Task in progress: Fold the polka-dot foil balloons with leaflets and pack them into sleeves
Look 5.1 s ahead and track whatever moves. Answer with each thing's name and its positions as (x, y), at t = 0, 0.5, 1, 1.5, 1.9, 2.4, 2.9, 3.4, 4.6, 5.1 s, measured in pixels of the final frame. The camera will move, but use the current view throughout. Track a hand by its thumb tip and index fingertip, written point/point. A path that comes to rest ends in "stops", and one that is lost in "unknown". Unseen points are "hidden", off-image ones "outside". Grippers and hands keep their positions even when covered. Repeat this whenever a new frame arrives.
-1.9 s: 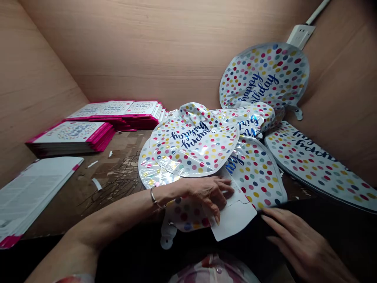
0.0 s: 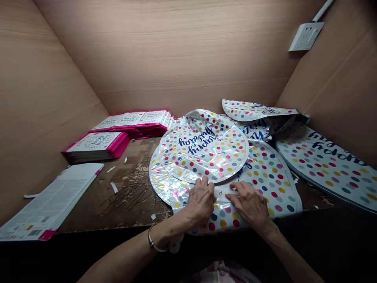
pink and white card sleeve: (221, 196) (220, 218) (221, 204) (207, 193) (163, 252) (152, 247) (161, 246) (167, 255) (83, 117) (101, 119)
left hand: (211, 196)/(212, 192) (211, 230)/(220, 218) (216, 159)/(221, 162) (227, 137)/(226, 137) (215, 165)/(213, 160) (205, 171)/(205, 168) (206, 177)/(204, 172) (202, 185)/(202, 179) (81, 129)/(90, 123) (108, 123)/(105, 119)
right hand: (230, 191)/(231, 190) (233, 226)/(221, 216) (242, 162)/(229, 157) (231, 140)/(223, 138) (223, 164)/(214, 167) (212, 170)/(204, 172) (212, 174)/(205, 172) (208, 183)/(207, 185) unknown

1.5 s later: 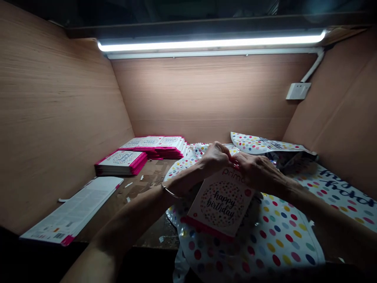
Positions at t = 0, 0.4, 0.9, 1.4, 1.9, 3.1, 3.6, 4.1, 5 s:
pink and white card sleeve: (223, 200) (207, 229) (197, 231) (199, 235) (203, 243) (128, 139) (135, 141) stops
polka-dot foil balloon: (197, 157) (197, 157) (197, 157) (197, 157) (197, 157) (197, 157) (197, 157) (192, 169) (192, 174)
left hand: (237, 167)/(235, 166) (226, 190)/(224, 185) (218, 194)/(218, 191) (218, 200)/(216, 195) (215, 206)/(214, 201) (121, 147)/(127, 143) (138, 143)/(136, 140) (176, 193)/(170, 179) (166, 188)/(162, 190)
right hand: (241, 169)/(234, 167) (233, 190)/(225, 192) (223, 194)/(216, 196) (223, 198)/(217, 195) (219, 207)/(218, 209) unknown

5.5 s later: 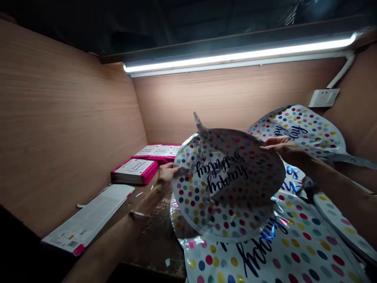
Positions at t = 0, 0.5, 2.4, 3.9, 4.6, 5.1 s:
polka-dot foil balloon: (227, 181) (255, 175) (238, 211) (260, 229) (241, 217) (252, 197)
left hand: (184, 165)/(180, 166) (178, 187)/(177, 192) (197, 196)/(189, 201) outside/(285, 273) (252, 263)/(240, 256) (239, 245)/(234, 227)
right hand: (261, 146)/(263, 147) (349, 232)/(342, 234) (290, 227)/(298, 242) unknown

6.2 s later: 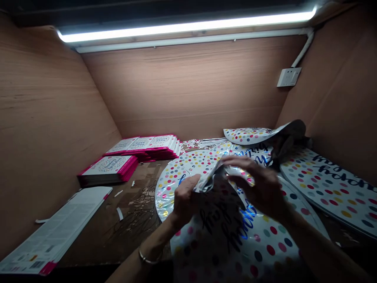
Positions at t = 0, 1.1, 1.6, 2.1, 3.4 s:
polka-dot foil balloon: (219, 193) (195, 180) (210, 218) (213, 210) (205, 197)
polka-dot foil balloon: (253, 236) (253, 236) (257, 213) (221, 166) (210, 189)
left hand: (204, 190)/(206, 180) (163, 174)/(164, 176) (201, 236)/(205, 230) (202, 235)/(207, 226) (185, 196)/(187, 204)
right hand: (226, 185)/(218, 182) (236, 190)/(225, 191) (231, 176)/(226, 173) (220, 147)/(218, 142) (220, 166)/(211, 173)

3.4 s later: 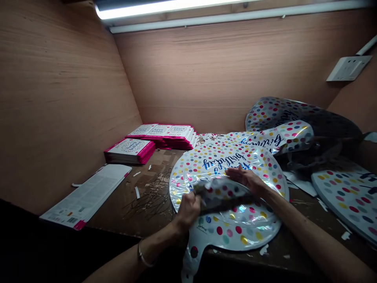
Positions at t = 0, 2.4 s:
right hand: (240, 165)/(228, 170) (231, 183)/(229, 177)

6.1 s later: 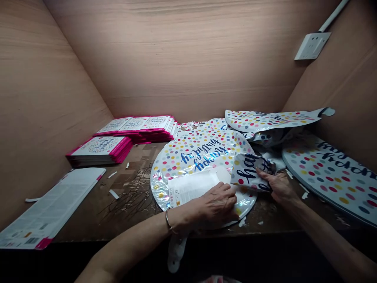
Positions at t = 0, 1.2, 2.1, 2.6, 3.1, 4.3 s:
polka-dot foil balloon: (252, 173) hidden (223, 190) hidden hidden hidden
left hand: (238, 219)/(230, 207) (243, 212)/(236, 204) (204, 184)/(200, 174) (194, 196)/(194, 177) (192, 194)/(193, 177) (218, 204)/(214, 183)

